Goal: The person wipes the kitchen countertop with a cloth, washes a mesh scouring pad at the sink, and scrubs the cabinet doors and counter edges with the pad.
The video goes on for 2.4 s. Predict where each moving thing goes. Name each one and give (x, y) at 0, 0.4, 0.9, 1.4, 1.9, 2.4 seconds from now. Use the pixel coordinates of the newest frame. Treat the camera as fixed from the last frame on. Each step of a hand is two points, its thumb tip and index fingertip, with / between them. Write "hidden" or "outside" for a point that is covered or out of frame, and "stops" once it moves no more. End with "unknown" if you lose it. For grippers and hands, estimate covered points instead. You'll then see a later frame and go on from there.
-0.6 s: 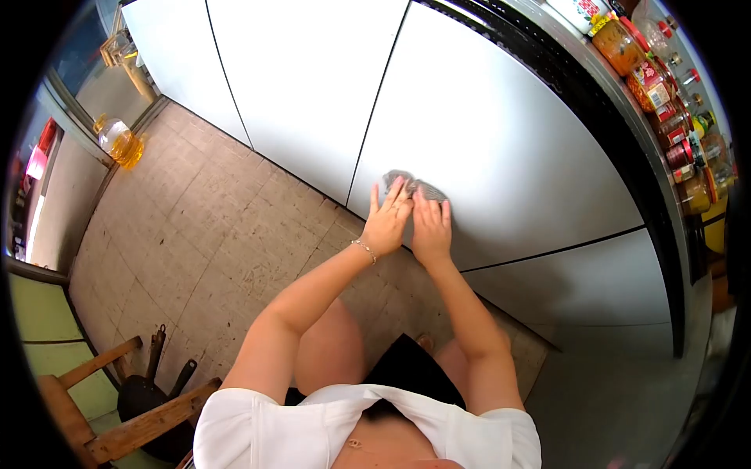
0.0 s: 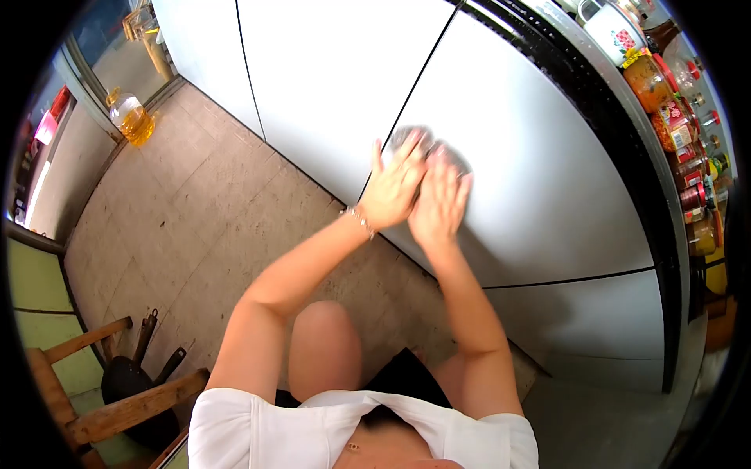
gray mesh scouring pad: (428, 147) (397, 201) (380, 183) (395, 178) (388, 233) (402, 256)
left hand: (412, 181)/(425, 165) (391, 227)/(397, 209) (385, 210)/(374, 184) (399, 208)/(391, 178) (367, 228)/(369, 229) (396, 248)/(398, 247)
right hand: (421, 189)/(431, 161) (401, 230)/(403, 207) (382, 212)/(380, 191) (398, 210)/(395, 187) (382, 250)/(386, 232) (412, 276)/(423, 267)

